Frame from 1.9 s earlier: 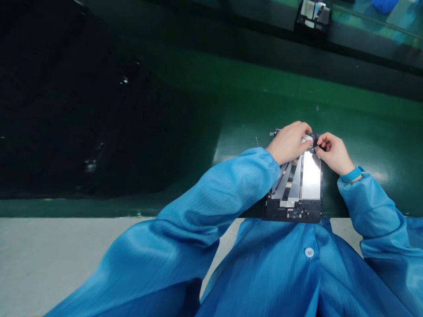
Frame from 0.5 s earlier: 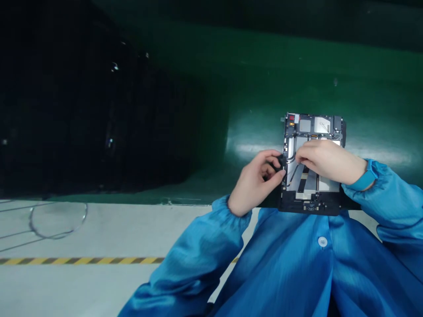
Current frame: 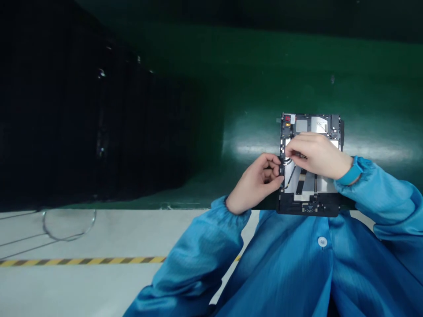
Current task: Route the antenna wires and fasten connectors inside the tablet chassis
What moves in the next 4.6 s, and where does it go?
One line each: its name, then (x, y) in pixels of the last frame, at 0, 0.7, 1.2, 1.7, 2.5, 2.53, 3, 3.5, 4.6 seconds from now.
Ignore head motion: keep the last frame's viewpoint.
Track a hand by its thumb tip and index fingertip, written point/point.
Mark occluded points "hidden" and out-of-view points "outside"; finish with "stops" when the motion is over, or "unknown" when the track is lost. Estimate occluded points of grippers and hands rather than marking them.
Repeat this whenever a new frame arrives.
left hand: (286, 180)/(280, 166) (287, 169)/(276, 160) (287, 167)/(275, 161) (287, 166)/(274, 159) (285, 155)/(272, 147) (285, 155)/(272, 147) (285, 159)/(273, 148) (283, 156)/(272, 143) (293, 135)/(275, 129)
right hand: (295, 152)/(289, 160) (291, 146)/(284, 152) (293, 147)/(287, 152) (292, 147)/(286, 152) (288, 140)/(283, 141) (288, 140)/(283, 141) (287, 139)/(282, 140) (288, 139)/(280, 139) (295, 131)/(289, 127)

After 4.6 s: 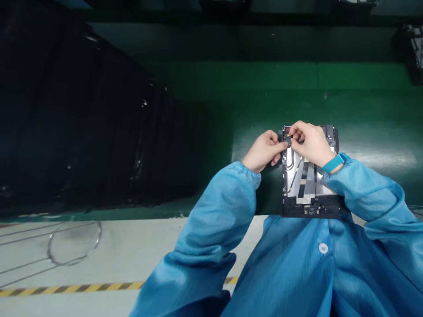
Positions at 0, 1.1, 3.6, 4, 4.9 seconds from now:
open black tablet chassis: (413, 51) (413, 51) (413, 51) (374, 54) (380, 26)
left hand: (292, 144)/(276, 140) (286, 170)/(278, 157) (344, 94)/(341, 89) (353, 88)/(361, 71) (339, 63)/(340, 46)
right hand: (294, 140)/(289, 137) (331, 140)/(331, 128) unknown

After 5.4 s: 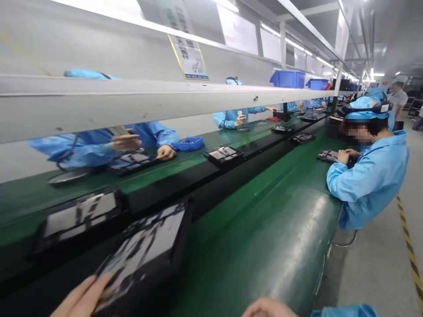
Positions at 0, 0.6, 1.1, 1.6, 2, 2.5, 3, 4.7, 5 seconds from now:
open black tablet chassis: (183, 269) outside outside outside outside outside outside outside outside

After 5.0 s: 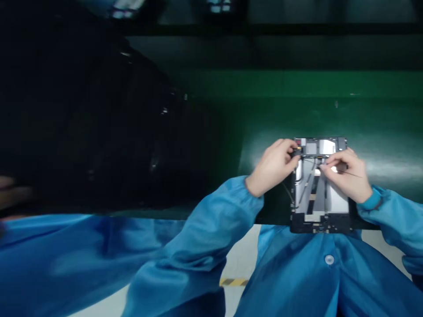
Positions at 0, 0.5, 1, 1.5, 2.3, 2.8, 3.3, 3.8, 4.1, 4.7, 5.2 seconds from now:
open black tablet chassis: (321, 185) (311, 188) (311, 187) (310, 187) (310, 187) (311, 188) (311, 187) stops
left hand: (297, 157)/(298, 150) (302, 177)/(301, 174) (310, 168)/(313, 161) (323, 161)/(322, 164) (322, 159)/(324, 164) (325, 154)/(323, 158) (323, 155)/(323, 160) (295, 157)/(300, 147) (269, 199)/(271, 200) (283, 196)/(277, 177) (288, 204)/(283, 183)
right hand: (320, 170)/(322, 168) (324, 155)/(319, 158) (333, 163)/(336, 161) (336, 161)/(342, 161) (337, 161)/(347, 161) (331, 159)/(333, 151) (330, 160)/(332, 154) (337, 153)/(339, 147) (315, 173)/(309, 166) (294, 185)/(294, 193) (292, 183)/(290, 190)

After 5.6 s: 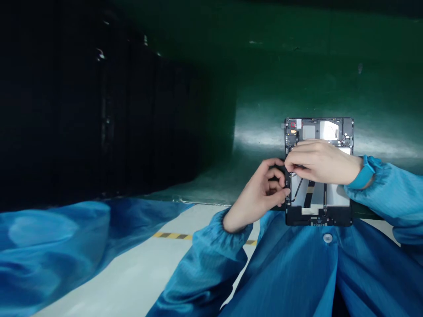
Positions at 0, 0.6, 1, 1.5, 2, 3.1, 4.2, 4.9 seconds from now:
left hand: (293, 191)/(284, 167) (293, 190)/(283, 170) (292, 191)/(283, 170) (293, 185)/(282, 168) (293, 178)/(283, 162) (291, 165)/(283, 153) (301, 139)/(284, 135) (301, 138)/(286, 134)
right hand: (291, 165)/(291, 173) (292, 173)/(292, 182) (287, 164)/(289, 174) (290, 161)/(290, 171) (290, 160)/(289, 169) (289, 147)/(287, 153) (301, 135)/(296, 135) (302, 133)/(298, 134)

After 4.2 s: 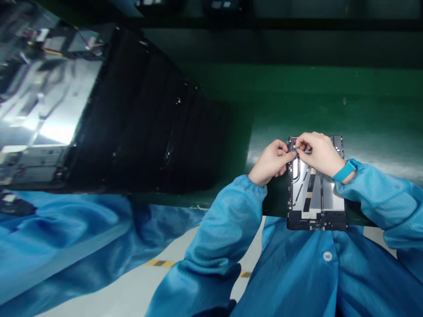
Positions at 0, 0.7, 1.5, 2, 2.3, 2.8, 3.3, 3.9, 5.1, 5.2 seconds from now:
open black tablet chassis: (317, 182) (317, 180) (316, 178) (217, 154) outside outside outside outside hidden hidden
open black tablet chassis: hidden hidden hidden hidden outside outside outside (328, 180) (317, 158) (320, 182)
left hand: (300, 153)/(287, 151) (301, 153)/(288, 150) (297, 180)/(287, 149) unknown
right hand: (301, 151)/(297, 150) (301, 149)/(298, 150) (336, 167)/(346, 143) (366, 129)/(371, 114) (422, 118)/outside outside outside (350, 218)/(343, 193) (332, 133)/(329, 136) (329, 140)/(324, 137)

